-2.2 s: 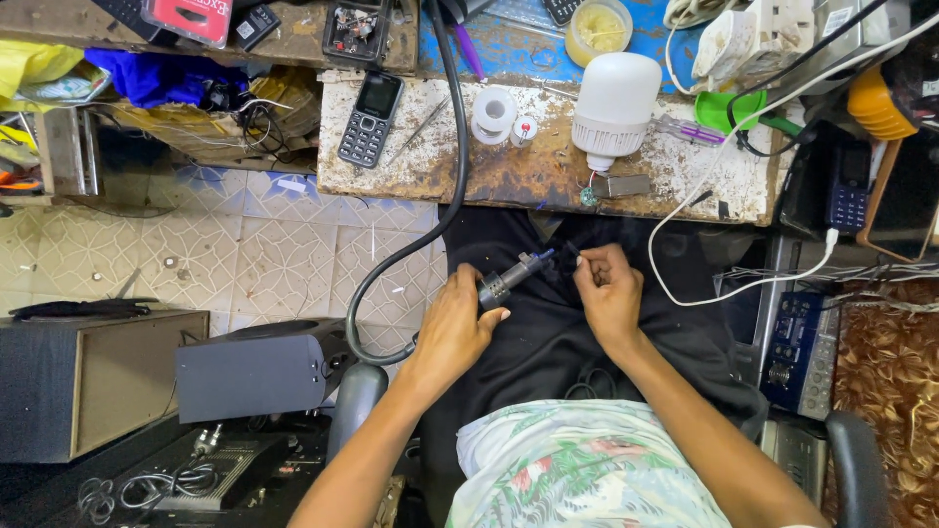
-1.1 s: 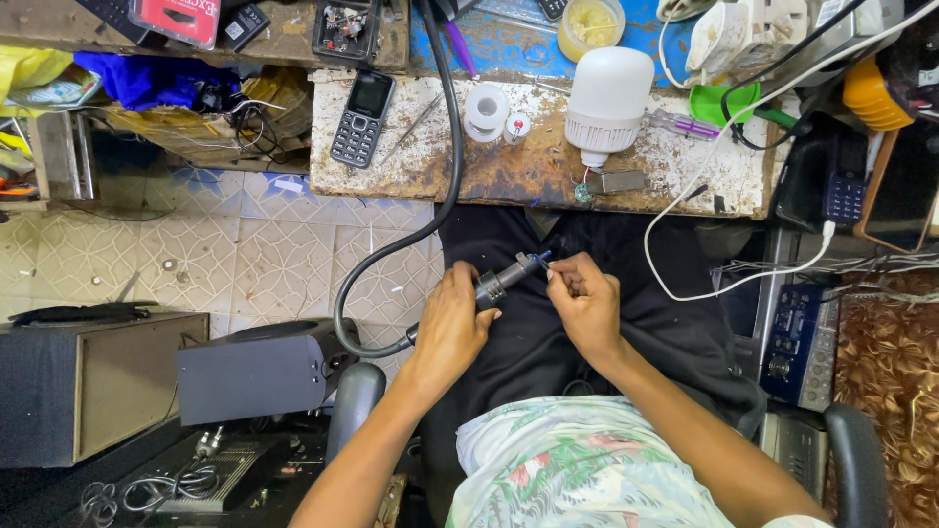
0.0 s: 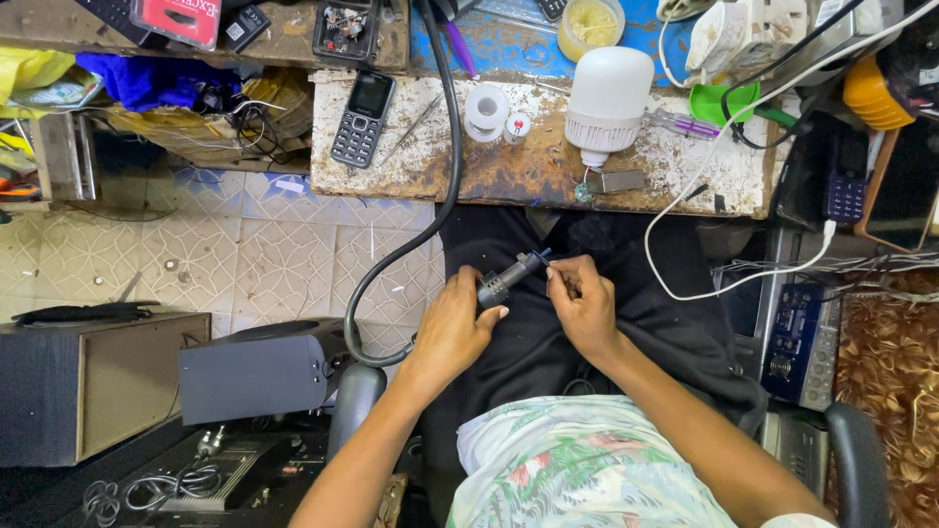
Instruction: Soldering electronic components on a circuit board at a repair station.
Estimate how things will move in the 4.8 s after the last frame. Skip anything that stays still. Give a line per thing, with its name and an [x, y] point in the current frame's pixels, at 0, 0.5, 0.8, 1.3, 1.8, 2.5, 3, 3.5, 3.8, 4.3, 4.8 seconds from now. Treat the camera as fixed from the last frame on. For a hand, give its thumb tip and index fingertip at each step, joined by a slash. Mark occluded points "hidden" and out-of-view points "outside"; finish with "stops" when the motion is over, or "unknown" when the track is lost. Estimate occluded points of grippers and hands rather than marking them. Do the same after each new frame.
small thin metal blade: [544, 263] [550, 263] [550, 263] [552, 263] [553, 263] [548, 263] [545, 262] [559, 250] [552, 256] [547, 261] [558, 250]
left hand: [502, 313]/[480, 284] [503, 310]/[482, 287] [502, 310]/[483, 288] [502, 310]/[482, 290] [503, 310]/[482, 292] [502, 301]/[487, 290] [500, 297]/[485, 286] [495, 292]/[486, 291] [491, 284]/[489, 296] [487, 283]/[491, 302] [499, 293]/[490, 293]
right hand: [552, 273]/[550, 270] [558, 268]/[557, 265] [557, 270]/[556, 267] [560, 273]/[559, 269] [561, 271]/[560, 266] [556, 271]/[560, 271] [551, 269]/[552, 269] [568, 259]/[570, 260] [558, 263]/[561, 264] [553, 267]/[556, 269] [566, 258]/[566, 259]

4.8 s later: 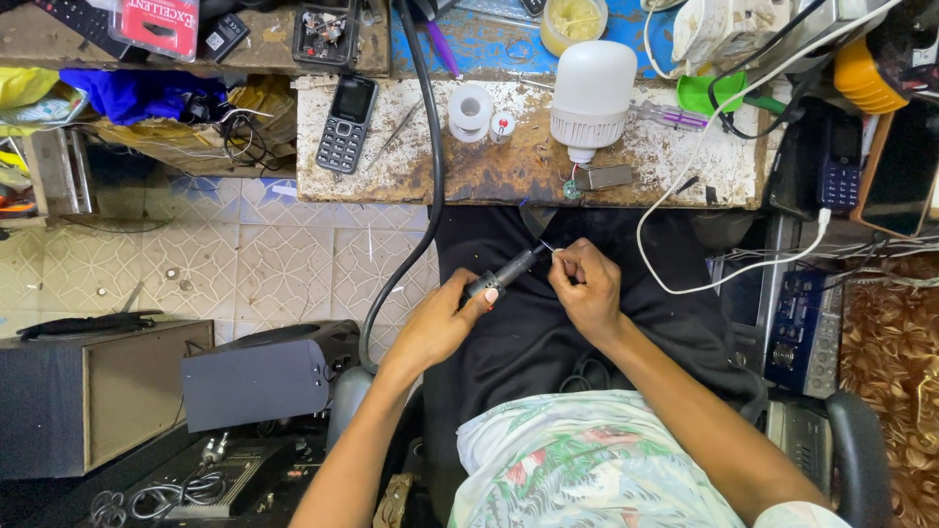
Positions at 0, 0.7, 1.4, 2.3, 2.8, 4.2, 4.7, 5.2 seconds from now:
left hand: [489, 293]/[481, 293] [498, 304]/[478, 291] [501, 313]/[477, 287] [499, 316]/[475, 284] [497, 318]/[475, 283] [505, 312]/[480, 276] [505, 297]/[489, 282] [507, 303]/[492, 283]
right hand: [557, 254]/[556, 255] [553, 262]/[552, 268] [556, 260]/[555, 265] [549, 268]/[549, 271] [557, 260]/[556, 263] [576, 254]/[575, 253] [572, 265]/[567, 262] [570, 267]/[566, 264]

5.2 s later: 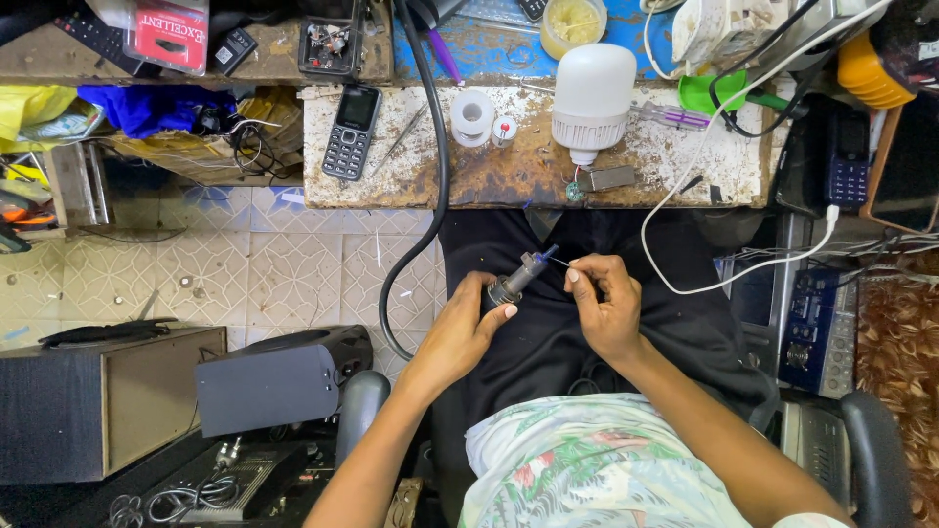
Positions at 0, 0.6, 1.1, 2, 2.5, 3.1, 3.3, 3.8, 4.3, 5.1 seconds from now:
hot air gun with black hose: [509, 287] [509, 287] [507, 287] [506, 287] [504, 286] [501, 286] [489, 275] [485, 274] [488, 275] [492, 280]
small thin metal blade: [560, 263] [556, 267] [554, 274] [555, 273] [562, 268] [552, 266] [567, 234] [558, 212] [552, 206] [560, 216]
left hand: [512, 304]/[497, 285] [510, 304]/[497, 279] [510, 309]/[494, 277] [511, 311]/[493, 276] [510, 310]/[491, 278] [511, 312]/[493, 274] [502, 299]/[480, 267] [502, 296]/[478, 266] [504, 298]/[482, 269] [506, 304]/[485, 274]
right hand: [575, 268]/[571, 265] [572, 268]/[564, 266] [571, 275]/[565, 270] [569, 271]/[565, 265] [577, 269]/[577, 263] [563, 271]/[568, 265] [577, 240]/[584, 236] [562, 223]/[551, 217] [550, 214]/[532, 235] [556, 228]/[541, 246]

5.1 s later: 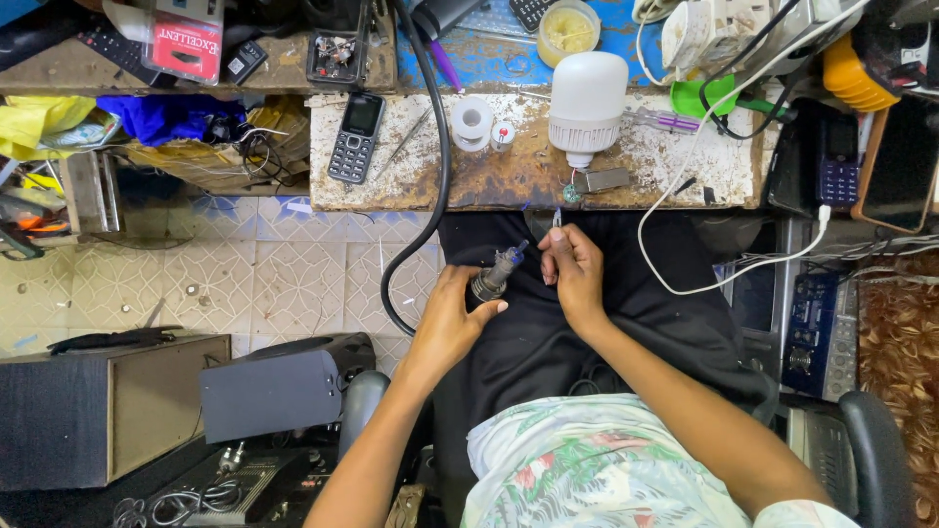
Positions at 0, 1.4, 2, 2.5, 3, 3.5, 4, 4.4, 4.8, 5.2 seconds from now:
small thin metal blade: [558, 219] [575, 227] [624, 210] [633, 213] [622, 208] [620, 208] [618, 209] [606, 222] [601, 210] [586, 220]
right hand: [554, 230]/[540, 248] [582, 236]/[592, 233] [622, 224]/[635, 218] [625, 222]/[616, 223] [620, 217]/[607, 224] [618, 217]/[605, 228] [618, 219]/[606, 230] [602, 233]/[594, 243] [600, 219]/[588, 227] [586, 231]/[579, 239]

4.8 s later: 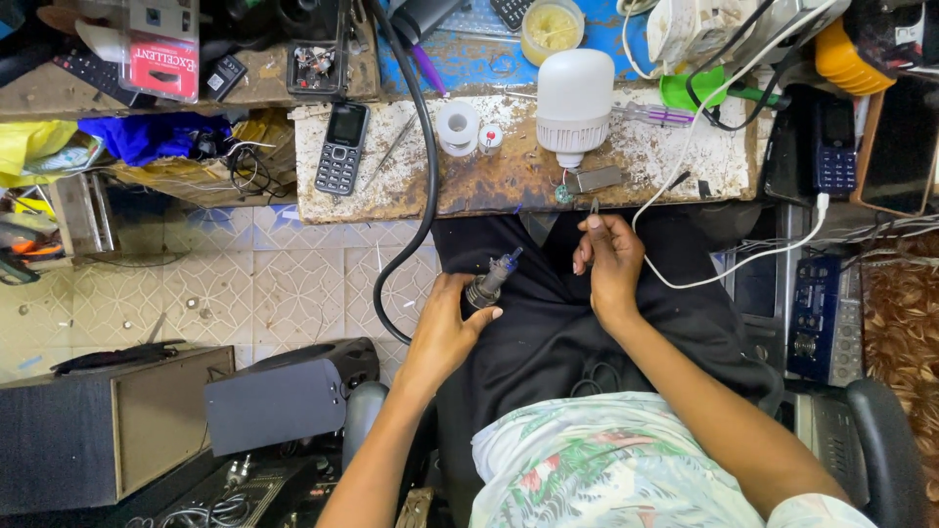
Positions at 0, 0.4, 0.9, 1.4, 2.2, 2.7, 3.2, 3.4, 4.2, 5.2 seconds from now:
hot air gun with black hose: [486, 287] [484, 285] [473, 271] [460, 266] [445, 263] stops
small thin metal blade: [594, 208] [579, 219] [548, 236] [529, 232] [459, 221] stops
left hand: [500, 311]/[478, 282] [499, 309]/[476, 281] [488, 294]/[464, 278] [479, 288]/[453, 275] [464, 281]/[437, 274] stops
right hand: [593, 217]/[582, 226] [581, 230]/[574, 238] [561, 244]/[553, 234] [548, 241]/[539, 228] [473, 216]/[466, 214] [470, 227]/[462, 225] [473, 219]/[466, 220] [467, 221]/[465, 222] [468, 227]/[464, 228] [468, 222]/[466, 220]

